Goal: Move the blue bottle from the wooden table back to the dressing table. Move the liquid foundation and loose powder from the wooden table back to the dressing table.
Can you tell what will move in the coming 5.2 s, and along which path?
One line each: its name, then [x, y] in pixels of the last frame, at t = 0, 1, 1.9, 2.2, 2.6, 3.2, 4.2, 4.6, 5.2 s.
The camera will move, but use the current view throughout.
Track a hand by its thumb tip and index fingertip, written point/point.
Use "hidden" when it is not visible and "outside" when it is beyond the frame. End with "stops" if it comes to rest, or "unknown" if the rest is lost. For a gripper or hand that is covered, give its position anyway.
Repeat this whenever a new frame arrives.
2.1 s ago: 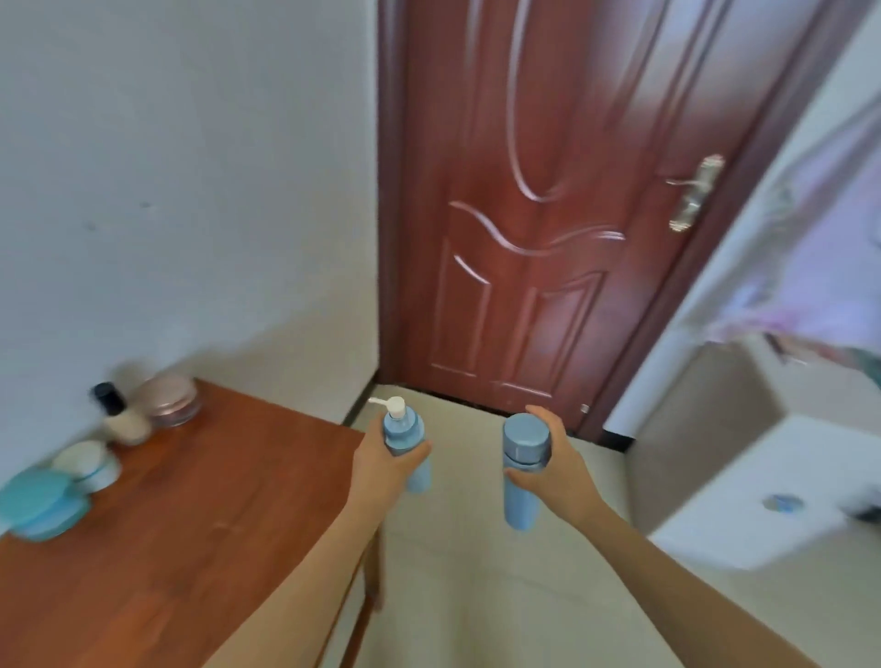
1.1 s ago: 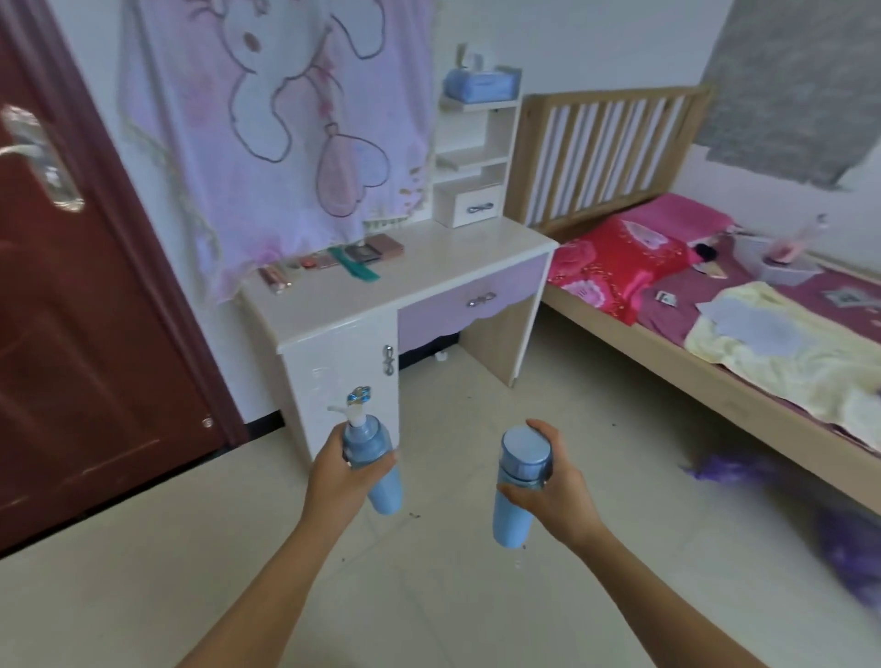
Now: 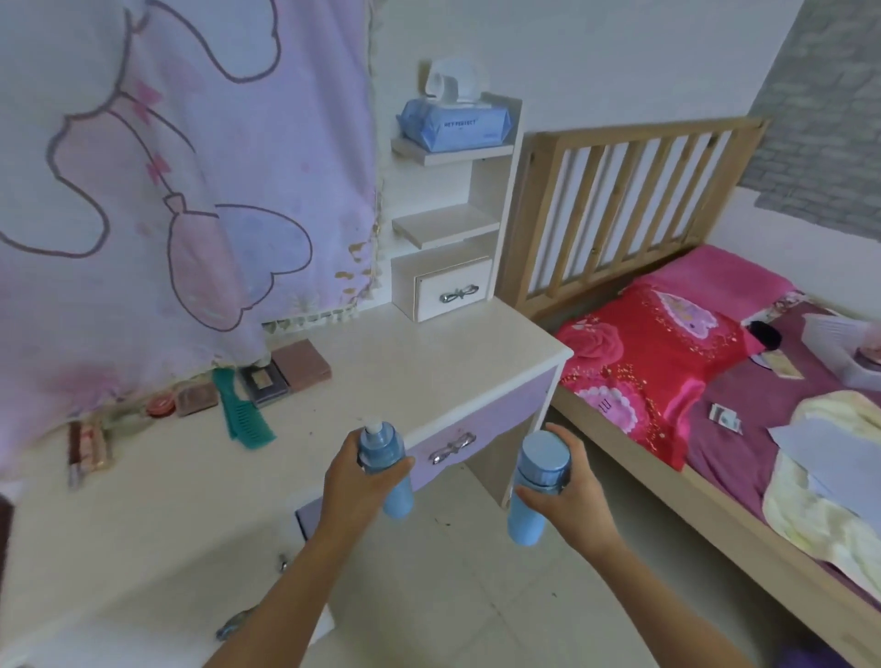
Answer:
blue pump bottle: [385, 466] [358, 298] [345, 286] [346, 286] [345, 286] [346, 291] hidden hidden hidden
blue bottle with round cap: [535, 488] [423, 309] [383, 281] [378, 274] [379, 275] [380, 276] hidden hidden hidden
left hand: [411, 460]/[387, 442] [374, 300]/[356, 294] [359, 290]/[339, 287] [359, 292]/[340, 289] [362, 295]/[333, 292] [321, 321]/[294, 321] [282, 659]/outside unknown
right hand: [515, 495]/[540, 432] [415, 329]/[427, 292] [374, 296]/[385, 276] [367, 288]/[384, 267] [372, 295]/[386, 278] [356, 320]/[355, 305] [310, 536]/[258, 540] outside unknown

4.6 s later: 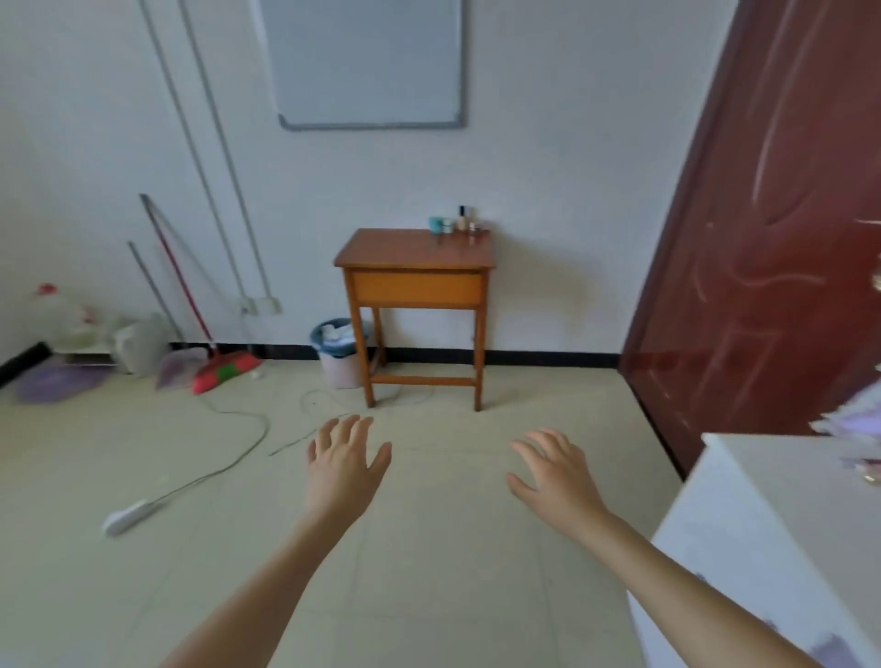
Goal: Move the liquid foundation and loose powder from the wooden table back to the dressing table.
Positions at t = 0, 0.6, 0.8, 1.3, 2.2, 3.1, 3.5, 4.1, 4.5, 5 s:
teal cream jar: [436, 225] [436, 225] [436, 225] [436, 225] [436, 225] [436, 225] [436, 225] [434, 225] [427, 224] [416, 233]
left hand: [385, 439]/[367, 412] [322, 324]/[305, 305] [348, 288]/[334, 272] [326, 266]/[316, 256] [354, 225]/[350, 220] [413, 220]/[410, 218] [426, 230]/[421, 226] [440, 227]/[429, 220] [434, 231]/[426, 216] [424, 239]/[413, 225]
right hand: [504, 469]/[508, 436] [416, 325]/[418, 303] [424, 291]/[426, 273] [395, 265]/[398, 253] [410, 231]/[416, 223] [440, 223]/[445, 217] [445, 230]/[450, 227] [443, 232]/[447, 224] stops

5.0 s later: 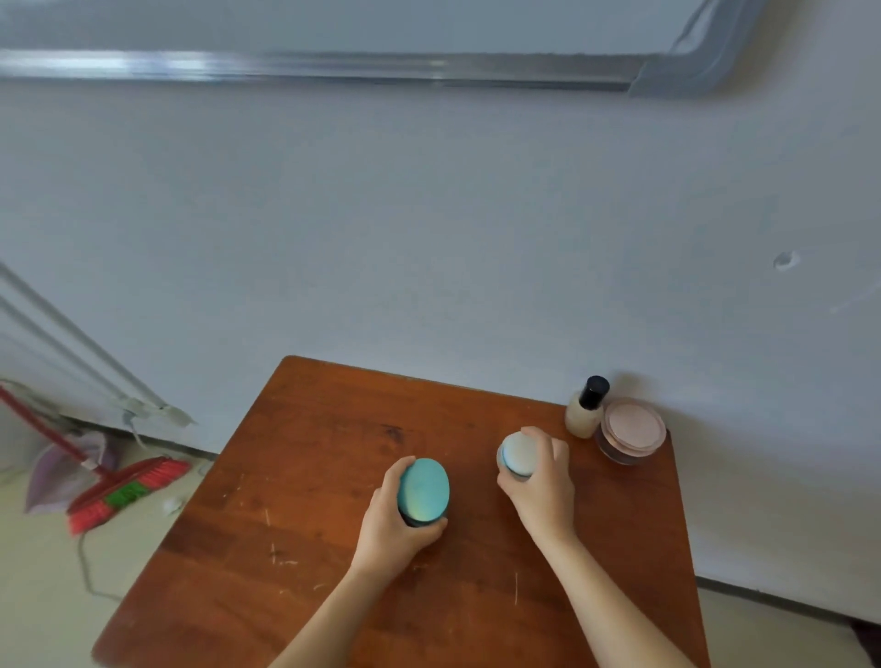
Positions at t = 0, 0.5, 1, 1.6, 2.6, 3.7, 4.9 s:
teal cream jar: [423, 492] [451, 473] [474, 649] hidden hidden hidden hidden
small white-lidded jar: [518, 456] [560, 506] outside hidden hidden hidden hidden
left hand: [448, 520]/[416, 458] [473, 511]/[448, 438] outside/[493, 615] unknown
right hand: [499, 471]/[518, 430] [534, 521]/[565, 468] outside unknown

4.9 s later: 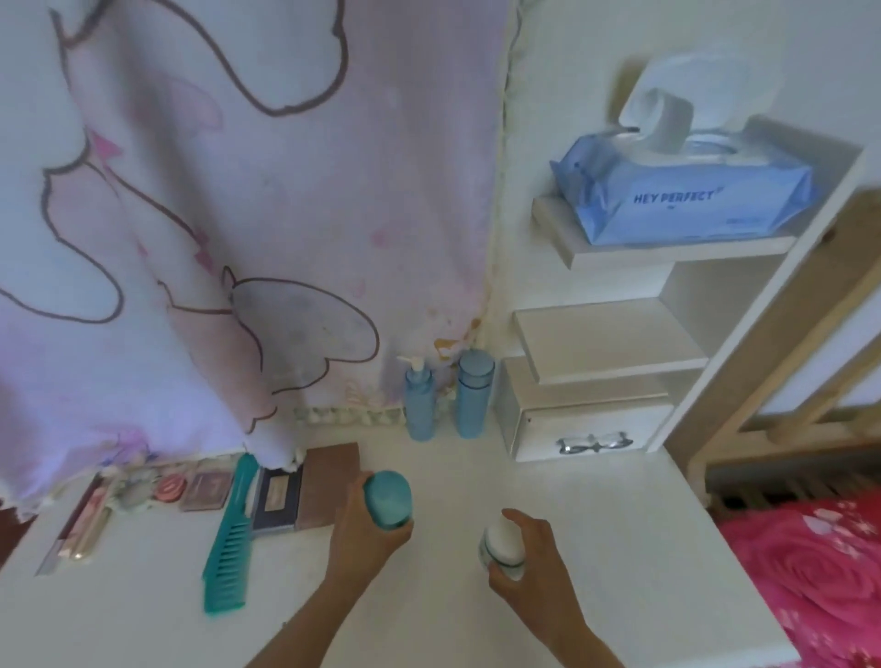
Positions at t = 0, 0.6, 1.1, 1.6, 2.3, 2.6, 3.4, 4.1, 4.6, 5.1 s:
teal cream jar: [388, 499] [387, 423] stops
small white-lidded jar: [504, 547] [482, 483] [420, 450] [416, 442] stops
left hand: [414, 526]/[376, 478] [403, 441]/[375, 406] [374, 459]/[336, 418] [309, 510]/[264, 482] outside unknown
right hand: [488, 564]/[497, 509] [471, 500]/[473, 454] [413, 477]/[420, 443] [410, 514]/[407, 466] [255, 637]/[242, 584] outside unknown

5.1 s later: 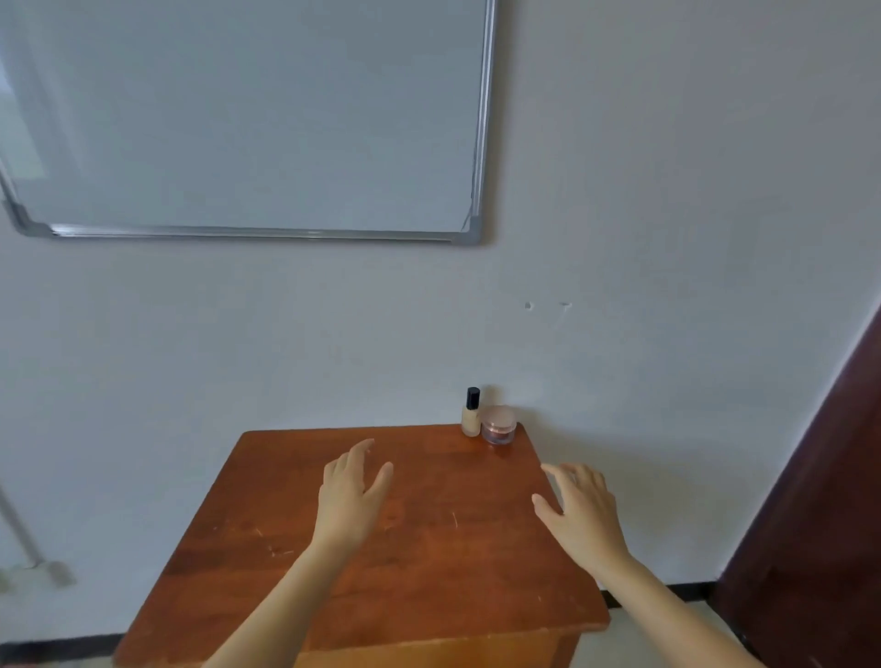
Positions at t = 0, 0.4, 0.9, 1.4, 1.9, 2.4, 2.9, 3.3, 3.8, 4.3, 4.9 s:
liquid foundation bottle with black cap: [471, 413] [471, 413] [471, 413] [470, 418] [467, 419] [487, 416] [575, 506] outside hidden hidden hidden
pink loose powder jar: [498, 426] [498, 426] [498, 426] [499, 431] [500, 437] [541, 436] [656, 582] outside hidden hidden hidden
left hand: [386, 458]/[371, 433] [436, 448]/[420, 429] [470, 443]/[451, 426] [479, 429]/[464, 414] [477, 430]/[469, 415] [500, 433]/[493, 416] [580, 534]/[574, 515] outside unknown
right hand: [532, 487]/[540, 456] [534, 455]/[538, 433] [513, 462]/[523, 446] [493, 434]/[507, 414] [488, 439]/[501, 412] [519, 439]/[545, 404] [616, 573]/[671, 536] outside unknown

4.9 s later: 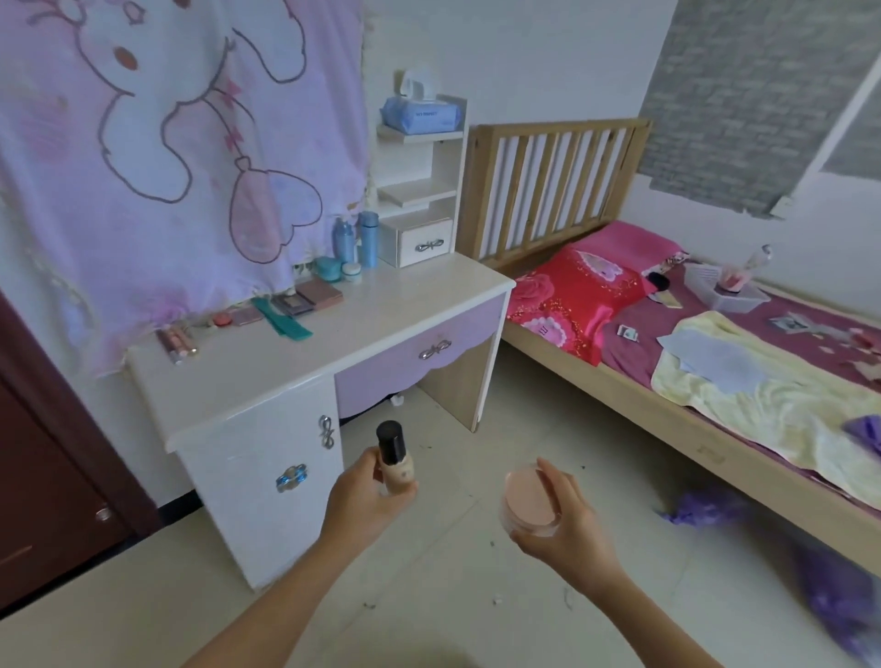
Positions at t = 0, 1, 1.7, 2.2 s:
liquid foundation bottle with black cap: [395, 457] [386, 292] [361, 274] [345, 272]
pink loose powder jar: [530, 501] [472, 283] [415, 267] [379, 261]
left hand: [410, 486]/[394, 474] [399, 308]/[390, 301] [366, 284]/[356, 284] [352, 281]/[338, 284]
right hand: [507, 533]/[534, 457] [463, 304]/[471, 274] [410, 287]/[413, 267] [377, 282]/[373, 264]

